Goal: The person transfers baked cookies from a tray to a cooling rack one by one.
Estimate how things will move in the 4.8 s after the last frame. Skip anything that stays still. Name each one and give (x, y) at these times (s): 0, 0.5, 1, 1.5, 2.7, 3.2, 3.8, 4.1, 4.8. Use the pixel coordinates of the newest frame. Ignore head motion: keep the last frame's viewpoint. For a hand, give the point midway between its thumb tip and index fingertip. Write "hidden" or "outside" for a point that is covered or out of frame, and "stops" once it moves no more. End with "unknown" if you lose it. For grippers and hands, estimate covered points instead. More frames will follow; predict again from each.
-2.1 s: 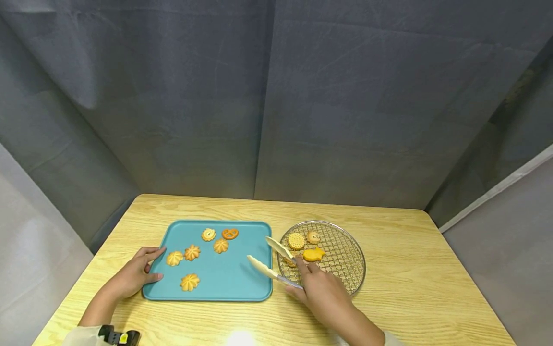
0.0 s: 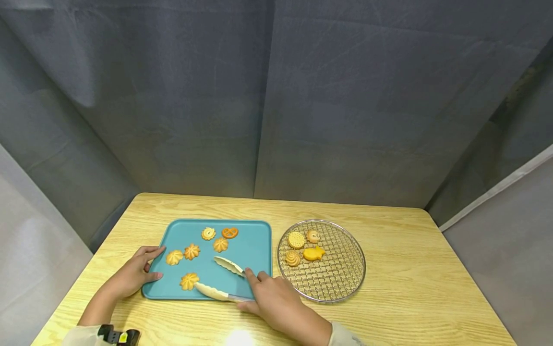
metal tongs with cream tips: (238, 286) (222, 287) (216, 285) (215, 286) (221, 282) (229, 280) (244, 278) (250, 280) (270, 281)
golden star-shaped cookie: (189, 281) (189, 281) (189, 281) (192, 278) (199, 274) (208, 270) (221, 267) (227, 267) (246, 265)
right hand: (251, 283) (237, 285) (231, 282) (230, 285) (235, 281) (244, 279) (258, 277) (264, 278) (283, 280)

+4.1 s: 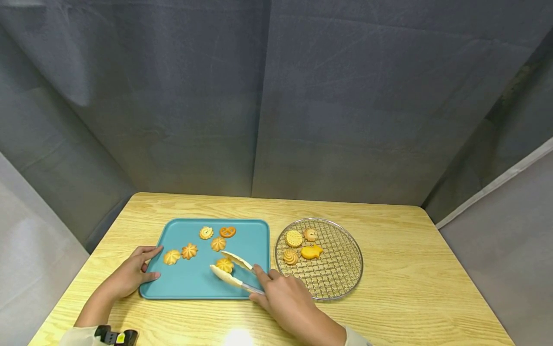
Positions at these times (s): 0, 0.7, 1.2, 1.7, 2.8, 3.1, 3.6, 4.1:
metal tongs with cream tips: (248, 279) (268, 280) (283, 282) (305, 276) (345, 248) (346, 248) (340, 246) (311, 246)
golden star-shaped cookie: (225, 266) (244, 264) (259, 265) (282, 256) (327, 231) stops
right hand: (261, 276) (281, 279) (295, 281) (315, 275) (353, 249) (355, 249) (348, 247) (318, 245)

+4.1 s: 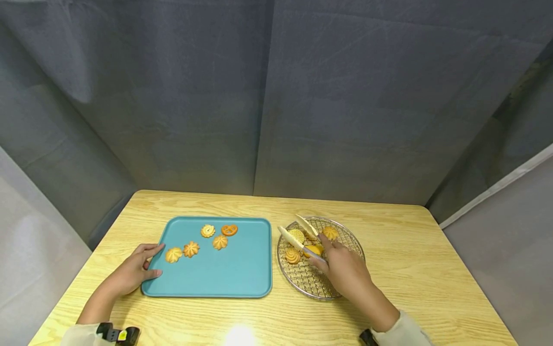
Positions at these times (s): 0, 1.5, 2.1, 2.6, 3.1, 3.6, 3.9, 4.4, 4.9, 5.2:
metal tongs with cream tips: (313, 245) (250, 238) (249, 239) (256, 239) (269, 243) (281, 248) (291, 250) (312, 252) (332, 256) (347, 260)
brown pretzel-shaped cookie: (229, 230) (229, 230) (230, 229) (235, 228) (247, 230) (259, 234) (268, 235) (288, 233) (309, 236) (322, 238)
right hand: (321, 244) (261, 236) (260, 237) (266, 238) (279, 243) (292, 249) (301, 251) (320, 253) (341, 257) (354, 261)

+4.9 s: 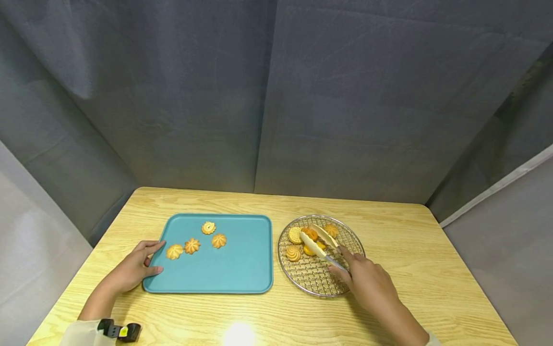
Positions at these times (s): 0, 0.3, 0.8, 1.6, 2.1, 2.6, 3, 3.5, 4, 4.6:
metal tongs with cream tips: (333, 254) (347, 258) (357, 263) (351, 260) (322, 257) (290, 254) (267, 257) (245, 251) (243, 249) (259, 257)
brown pretzel-shaped cookie: (309, 234) (323, 236) (335, 243) stops
golden star-shaped cookie: (219, 240) (219, 240) (219, 240) (219, 240) (219, 240) (219, 240) (219, 240) (219, 240) (221, 238) (234, 244)
right hand: (341, 255) (354, 259) (365, 264) (358, 261) (330, 258) (301, 254) (279, 256) (257, 250) (255, 249) (272, 256)

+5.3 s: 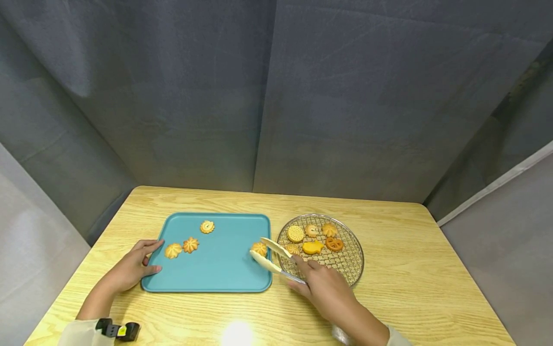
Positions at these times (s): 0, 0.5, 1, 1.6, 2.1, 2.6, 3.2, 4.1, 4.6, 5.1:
metal tongs with cream tips: (288, 265) (312, 277) (331, 287) (329, 286) (304, 277) (280, 266) (260, 252) (229, 237) (226, 237) (239, 243)
golden star-shaped cookie: (259, 249) (282, 257) (299, 265) (298, 270) stops
pale round scalloped cookie: (206, 227) (206, 227) (206, 227) (206, 227) (206, 227) (206, 227) (206, 227) (206, 227) (207, 225) (220, 232)
right hand: (299, 266) (323, 276) (338, 286) (336, 284) (314, 276) (292, 265) (272, 251) (242, 235) (237, 237) (250, 243)

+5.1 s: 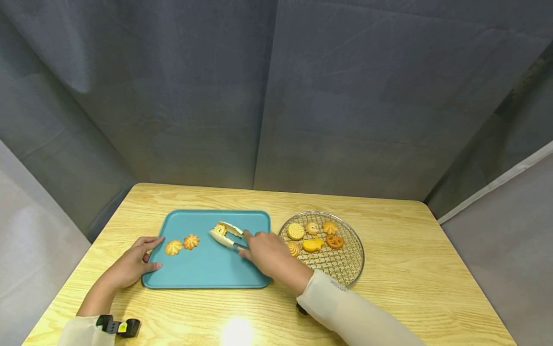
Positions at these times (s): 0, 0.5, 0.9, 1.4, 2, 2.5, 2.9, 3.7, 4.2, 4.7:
metal tongs with cream tips: (239, 240) (255, 256) (267, 264) (294, 269) (337, 277) (346, 285) (346, 286) (332, 277) (310, 267) (286, 257)
pale round scalloped cookie: (220, 230) (232, 243) (242, 248) (265, 250) (308, 254) (318, 261) (318, 266) (318, 266) (318, 266) hidden
right hand: (250, 240) (266, 254) (278, 262) (304, 269) (345, 278) (353, 285) (354, 286) (340, 274) (321, 265) (298, 257)

